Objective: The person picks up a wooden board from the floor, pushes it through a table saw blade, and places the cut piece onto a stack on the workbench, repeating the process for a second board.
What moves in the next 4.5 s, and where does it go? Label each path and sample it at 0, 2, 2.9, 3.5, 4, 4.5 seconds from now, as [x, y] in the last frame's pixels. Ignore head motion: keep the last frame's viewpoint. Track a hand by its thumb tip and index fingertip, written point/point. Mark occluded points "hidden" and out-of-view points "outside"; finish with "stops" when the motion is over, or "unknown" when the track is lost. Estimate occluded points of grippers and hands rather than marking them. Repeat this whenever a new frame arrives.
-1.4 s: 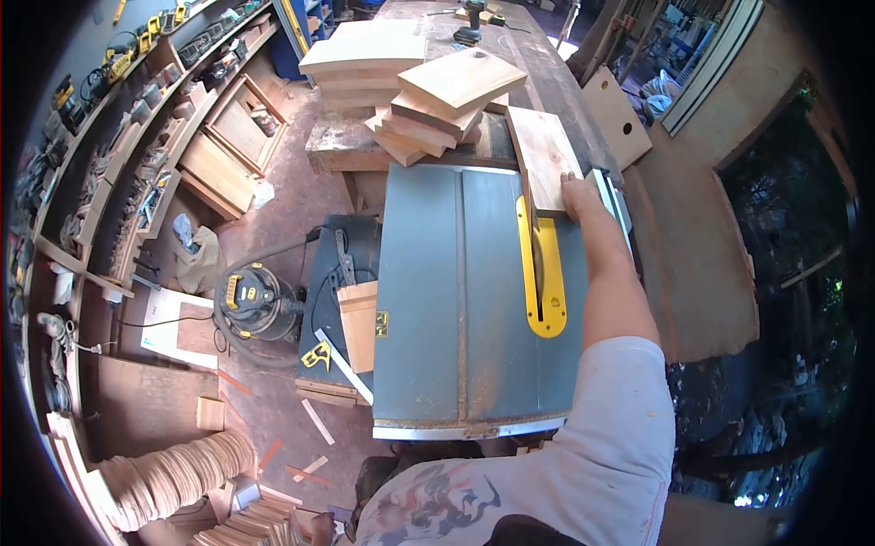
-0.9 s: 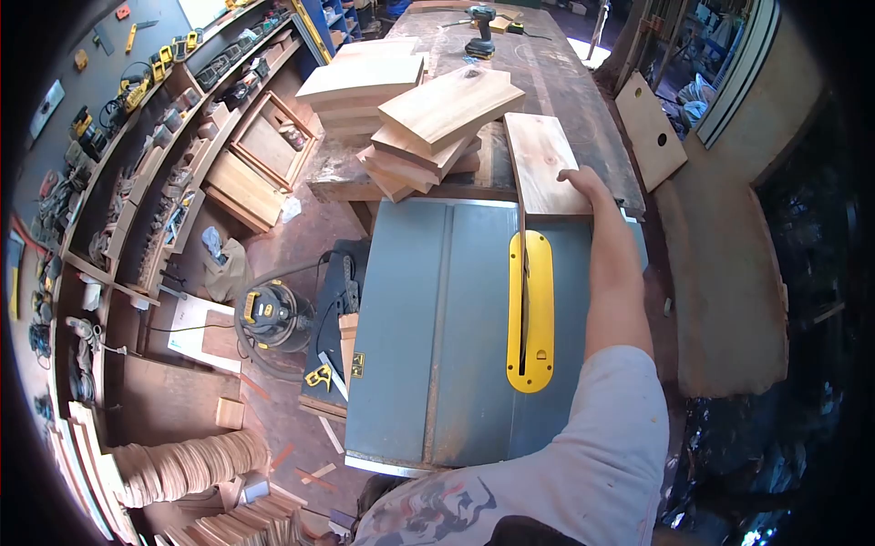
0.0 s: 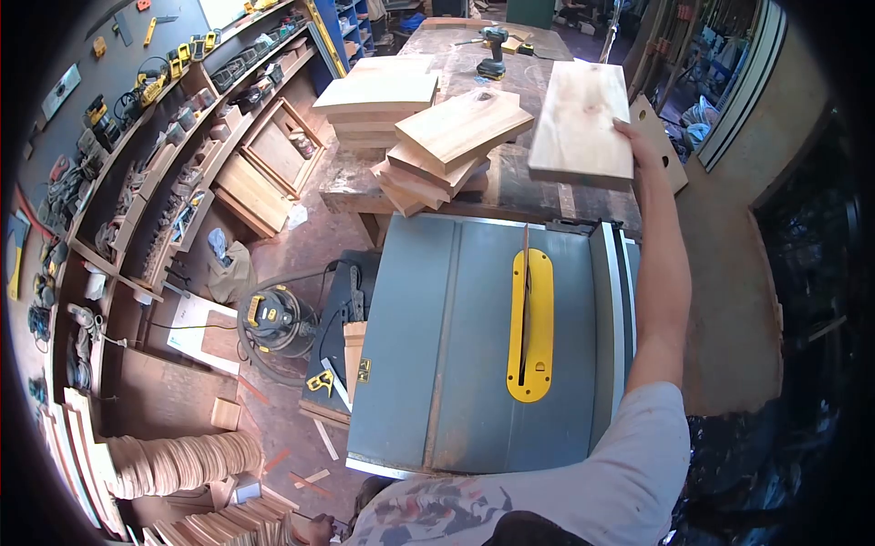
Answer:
pale wooden board with dark knot: [584, 120] [465, 124] stops
short tan wooden board: hidden [555, 506] [559, 517] outside [495, 544] [549, 470]
left hand: [332, 518]/[328, 515] [321, 492]/[319, 482] [555, 522]/[553, 509] outside outside [517, 505]/[508, 470]
right hand: [612, 120]/[603, 125] outside [535, 530]/[529, 525] outside outside/[530, 530] [542, 529]/[560, 510]

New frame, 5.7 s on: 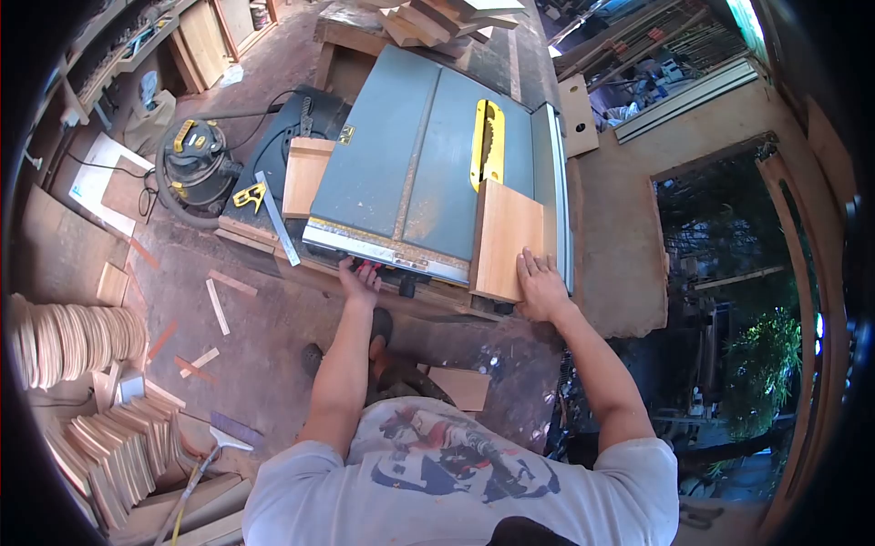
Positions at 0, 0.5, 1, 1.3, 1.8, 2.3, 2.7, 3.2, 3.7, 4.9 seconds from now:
short tan wooden board: [510, 242] [511, 230] [511, 211] [512, 201] [512, 181] [513, 167] [513, 153] [513, 144] [513, 138] [506, 95]
left hand: [348, 254]/[364, 260] [338, 267]/[351, 272] [336, 262]/[355, 271] [334, 264]/[354, 272] [332, 267]/[354, 271] [336, 265]/[358, 270] [327, 270]/[357, 272] [328, 263]/[354, 265] [330, 261]/[352, 258] [248, 409]/[249, 410]
right hand: [525, 305]/[525, 256] [527, 291]/[526, 243] [528, 268]/[526, 222] [527, 256]/[528, 211] [526, 234]/[528, 190] [527, 216]/[528, 172] [528, 201]/[528, 159] [527, 187]/[526, 147] [527, 182]/[526, 142] [511, 103]/[517, 100]

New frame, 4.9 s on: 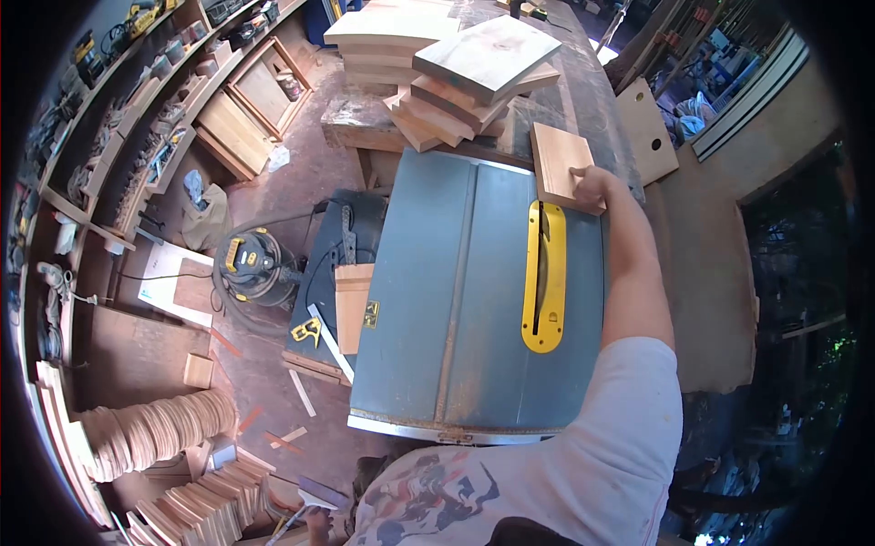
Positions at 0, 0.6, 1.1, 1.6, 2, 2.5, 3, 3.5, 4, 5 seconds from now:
short tan wooden board: [566, 167] [570, 153] [595, 153] [604, 113] [524, 55] [486, 47] stops
reddish wooden board with knot: [533, 467] [533, 467] [533, 467] [533, 467] [533, 467] [533, 467] [533, 467] [533, 467] [526, 464] [543, 528]
left hand: [326, 509]/[327, 509] [321, 478]/[315, 473] [316, 473]/[309, 467] [315, 465]/[314, 463] [322, 469]/[314, 462] [333, 493]/[327, 486] [301, 473]/[283, 454] [339, 492]/[334, 475] outside/[366, 545] outside
right hand: [572, 190]/[579, 176] [562, 139]/[574, 149] [615, 150]/[619, 154] [626, 169]/[639, 144] [591, 95]/[595, 60] [612, 103]/[622, 90] [618, 489]/[636, 484] [482, 518]/[474, 521] [493, 475]/[494, 475] outside/[543, 541]

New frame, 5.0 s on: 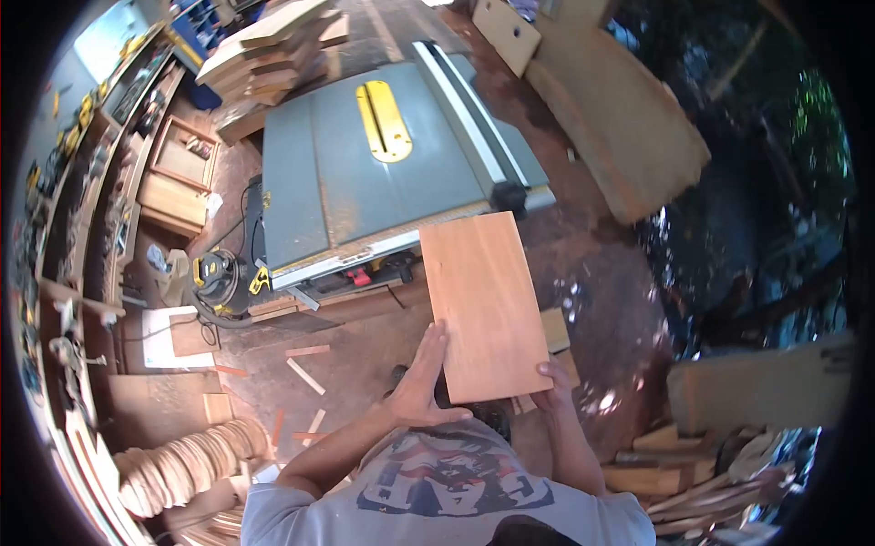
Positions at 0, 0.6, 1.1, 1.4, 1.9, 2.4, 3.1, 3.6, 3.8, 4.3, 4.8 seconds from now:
reddish wooden board with knot: [484, 306] [445, 210] [435, 194] [459, 238] [448, 218] [445, 207] [447, 209] [453, 205] [455, 204] [438, 181] [433, 165]
left hand: [467, 411]/[444, 332] [440, 291]/[403, 240] [396, 289]/[369, 255] [443, 325]/[399, 258] [443, 301]/[399, 234] [426, 252]/[392, 215] [340, 289]/[356, 288] [335, 282]/[357, 276] [343, 277]/[354, 275] [434, 272]/[394, 226] [423, 242]/[390, 202]
right hand: [542, 365]/[523, 346] [476, 278]/[489, 227] [461, 277]/[458, 232] [493, 279]/[483, 259] [464, 287]/[449, 286] [477, 283]/[455, 232] [481, 255]/[461, 217] [481, 259]/[456, 216] [482, 259]/[460, 217] [466, 225]/[449, 196] [466, 227]/[442, 177]

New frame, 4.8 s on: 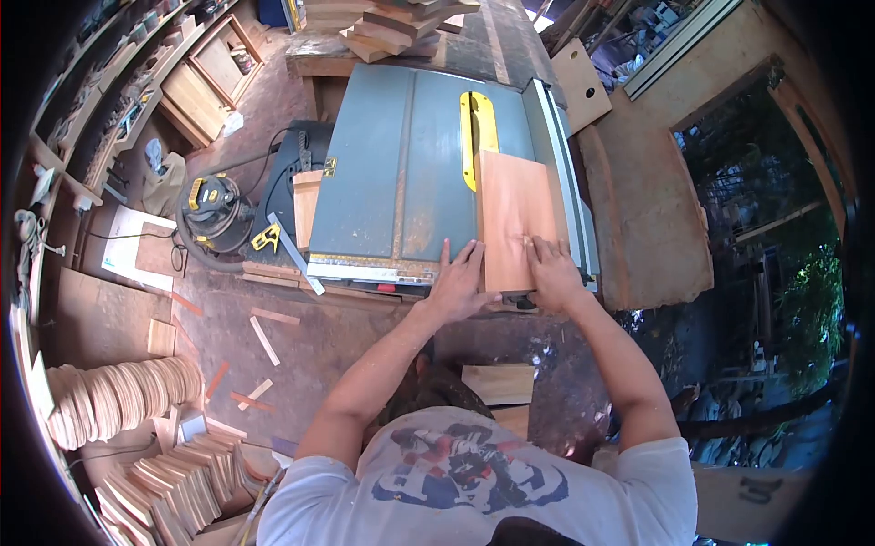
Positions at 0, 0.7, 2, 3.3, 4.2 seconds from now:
reddish wooden board with knot: [521, 220] [512, 192] [501, 128] [495, 74] [504, 41]
left hand: [496, 297]/[479, 243] [473, 328]/[469, 289] [355, 285]/[371, 284] [307, 402]/[305, 408] [296, 396]/[291, 398]
right hand: [535, 296]/[534, 242] [538, 253]/[533, 210] [527, 183]/[524, 147] [515, 106]/[508, 83] [522, 32]/[519, 37]

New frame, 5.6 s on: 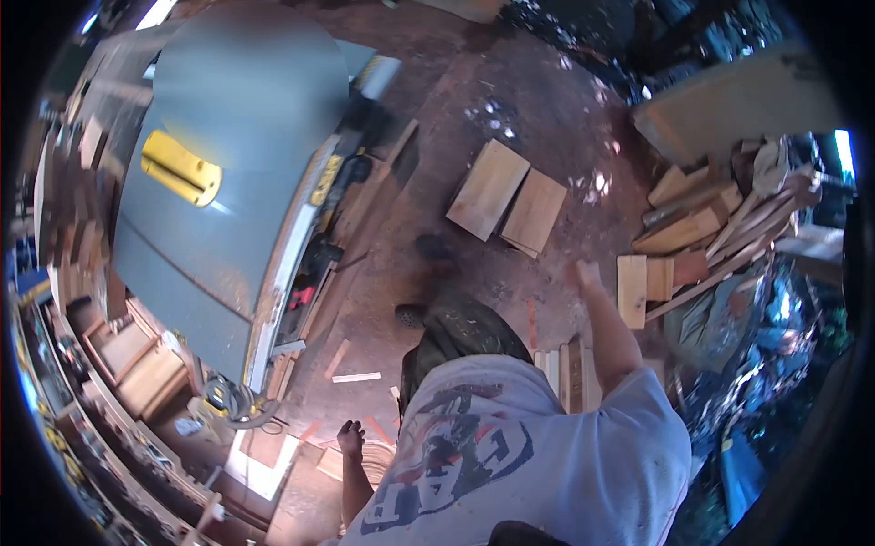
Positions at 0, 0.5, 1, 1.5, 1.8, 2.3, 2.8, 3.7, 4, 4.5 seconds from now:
yellowish wooden board: [488, 188] [492, 184] [503, 174] [588, 208] [567, 258] [381, 239] [333, 218] [333, 195] [307, 206] [276, 191]
left hand: [357, 422]/[353, 418] [437, 385]/[417, 382] [459, 401]/[437, 400] [566, 268]/[542, 223] [560, 268]/[523, 257] [322, 250]/[335, 241] [332, 286]/[288, 264] [283, 318]/[292, 299] [401, 309]/[301, 274] [363, 285]/[262, 256]
right hand: [570, 253]/[568, 258] [474, 221]/[475, 230] [482, 217]/[488, 221] [609, 205]/[601, 186] [616, 276]/[627, 239] [476, 282]/[436, 276] [428, 250]/[389, 234] [417, 243]/[381, 223] [399, 232]/[360, 214] [362, 216]/[322, 200]

